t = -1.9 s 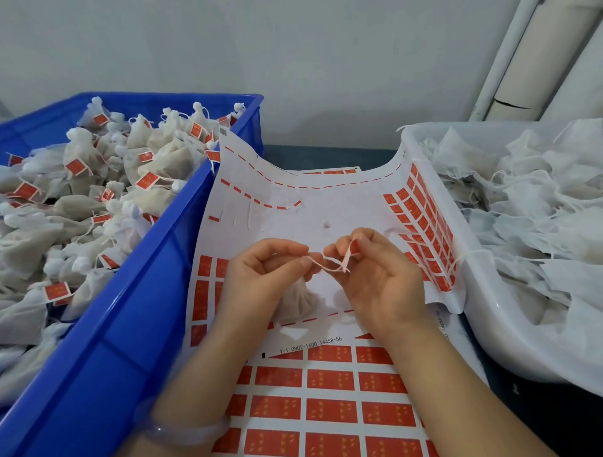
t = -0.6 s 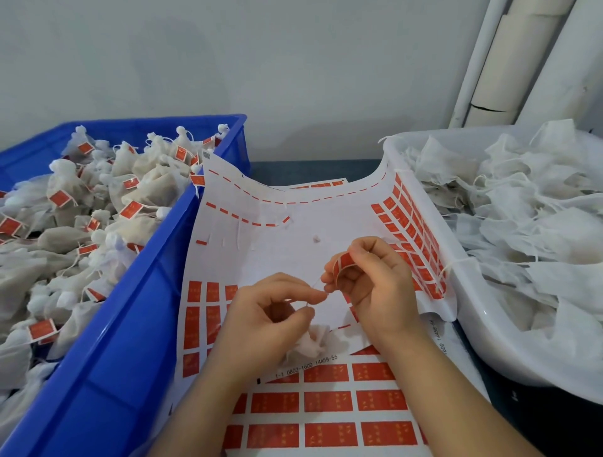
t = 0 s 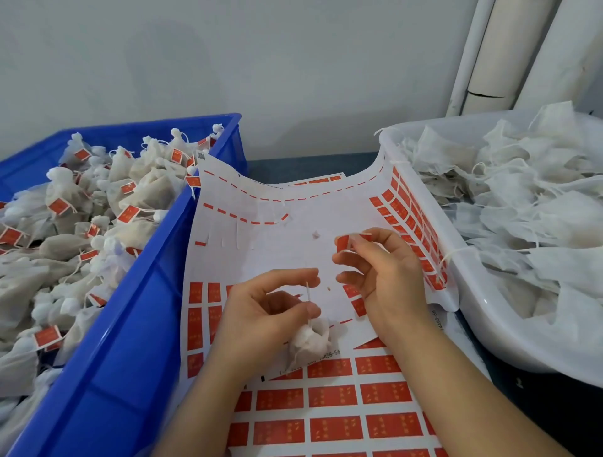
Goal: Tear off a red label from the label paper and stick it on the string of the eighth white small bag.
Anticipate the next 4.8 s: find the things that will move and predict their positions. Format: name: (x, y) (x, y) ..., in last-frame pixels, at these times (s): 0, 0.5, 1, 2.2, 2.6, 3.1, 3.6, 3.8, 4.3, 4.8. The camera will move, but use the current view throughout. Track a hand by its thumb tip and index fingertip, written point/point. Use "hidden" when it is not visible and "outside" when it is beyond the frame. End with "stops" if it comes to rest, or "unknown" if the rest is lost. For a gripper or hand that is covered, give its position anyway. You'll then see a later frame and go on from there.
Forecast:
red label sticker: (347, 242) (307, 273) (300, 281) stops
left hand: (317, 302)/(323, 276) (313, 299)/(308, 253) (318, 305)/(314, 252) (318, 305)/(316, 251) (318, 288)/(296, 233) (294, 276)/(303, 273) (298, 279)/(309, 274) (300, 281)/(310, 270) (295, 281)/(305, 260) (295, 282)/(308, 268)
right hand: (352, 233)/(353, 230) (315, 268)/(318, 268) (302, 274)/(308, 274) (298, 274)/(304, 273) (298, 276)/(308, 269) (304, 270)/(297, 266) (301, 268)/(293, 273) (312, 268)/(294, 272) (311, 277)/(301, 273) (306, 278)/(302, 275)

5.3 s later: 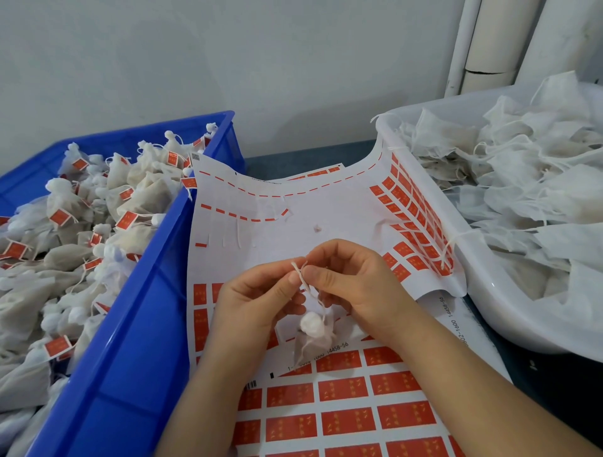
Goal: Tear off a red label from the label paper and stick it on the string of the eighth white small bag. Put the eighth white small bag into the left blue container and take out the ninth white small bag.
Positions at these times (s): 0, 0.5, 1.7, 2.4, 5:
small white drawstring bag: (314, 336) (314, 335) (312, 334) (311, 333) (146, 198)
red label sticker: (301, 277) (300, 275) (303, 276) hidden (149, 226)
left hand: (298, 279)/(309, 259) (295, 272)/(301, 256) (299, 274)/(303, 267) (295, 275)/(299, 265) (309, 293)/(303, 285)
right hand: (306, 276)/(299, 268) (309, 266)/(293, 271) (299, 265)/(301, 266) (296, 268)/(291, 267) (162, 190)/(169, 178)

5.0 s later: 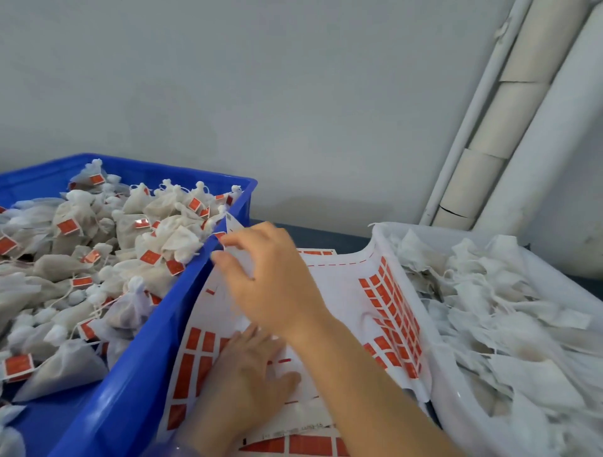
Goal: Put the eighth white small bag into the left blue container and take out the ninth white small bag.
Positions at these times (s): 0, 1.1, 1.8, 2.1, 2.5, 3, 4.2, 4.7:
small white drawstring bag: hidden hidden hidden (447, 307) (358, 320) (320, 379) (304, 359) (301, 358)
left hand: (292, 367)/(287, 358) (293, 364)/(280, 328) (286, 362)/(278, 332) (290, 361)/(280, 331) (283, 315)/(294, 309) (306, 347)/(320, 340) (321, 355)/(314, 318) (303, 343)/(307, 332)
right hand: (213, 245)/(216, 235) (419, 296)/(419, 298) (440, 351)/(426, 343) (463, 277)/(446, 265) (373, 250)/(367, 237) (315, 344)/(304, 331) (313, 335)/(308, 326) (355, 328)/(337, 328)

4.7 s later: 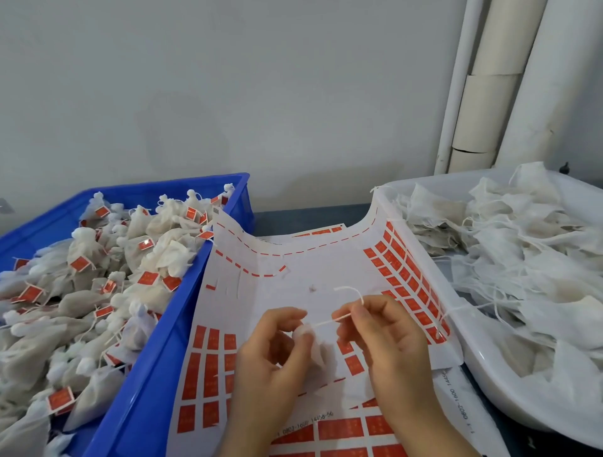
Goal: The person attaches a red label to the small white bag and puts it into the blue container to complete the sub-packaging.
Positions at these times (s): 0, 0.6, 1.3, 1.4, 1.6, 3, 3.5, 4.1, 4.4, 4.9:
small white drawstring bag: (309, 347) (285, 334) (305, 355) (307, 358) (309, 362) (314, 367) (325, 374) (321, 361) (317, 356) (322, 383)
left hand: (313, 330)/(313, 319) (272, 320)/(287, 305) (302, 335)/(307, 308) (300, 332)/(307, 312) (305, 342)/(312, 318) (295, 349)/(306, 349) (309, 344)/(307, 353) (313, 347)/(321, 341) (318, 338)/(333, 331) (314, 345)/(324, 349)
right hand: (356, 308)/(340, 311) (322, 331)/(326, 345) (297, 352)/(294, 356) (300, 347)/(300, 357) (286, 363)/(307, 343) (320, 341)/(320, 348) (326, 327)/(322, 339) (323, 338)/(318, 342) (311, 343)/(305, 344) (320, 338)/(315, 339)

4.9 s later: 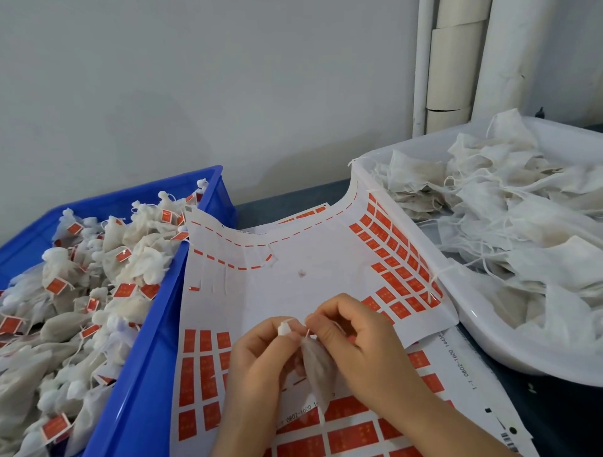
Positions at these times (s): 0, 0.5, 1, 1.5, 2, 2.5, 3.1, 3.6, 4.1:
small white drawstring bag: (318, 366) (310, 374) (308, 376) (312, 373) (313, 370) (314, 364) (310, 358) (315, 363) (317, 370)
left hand: (306, 329)/(317, 331) (311, 347)/(321, 346) (313, 337)/(322, 341) (299, 323)/(315, 326) (295, 324)/(301, 317) (304, 325)/(310, 316) (297, 319)/(319, 327) (289, 317)/(317, 327) (303, 323)/(321, 326)
right hand: (307, 322)/(305, 323) (305, 319)/(289, 331) (302, 330)/(295, 338) (303, 333)/(302, 331) (301, 332)/(302, 329) (302, 326)/(306, 327) (303, 320)/(304, 322) (295, 331)/(286, 311) (306, 327)/(308, 326)

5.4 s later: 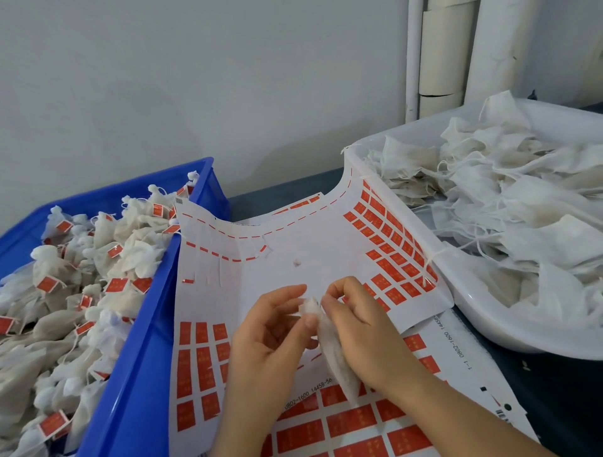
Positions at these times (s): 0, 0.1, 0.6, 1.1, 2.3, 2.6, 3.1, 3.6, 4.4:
small white drawstring bag: (334, 351) (337, 350) (329, 357) (332, 351) (324, 361) (325, 360) (341, 367) (310, 342) (329, 360)
left hand: (316, 320)/(310, 286) (326, 328)/(317, 295) (307, 315)/(319, 321) (316, 314)/(304, 283) (306, 343)/(319, 348) (309, 316)/(323, 324) (348, 335)/(337, 330) (301, 304)/(316, 310) (322, 314)/(332, 330)
right hand: (320, 289)/(320, 301) (322, 289)/(322, 301) (312, 294)/(311, 303) (314, 291)/(312, 299) (323, 296)/(316, 299) (320, 283)/(312, 292) (327, 279)/(315, 292) (293, 310)/(280, 302) (328, 278)/(321, 291)

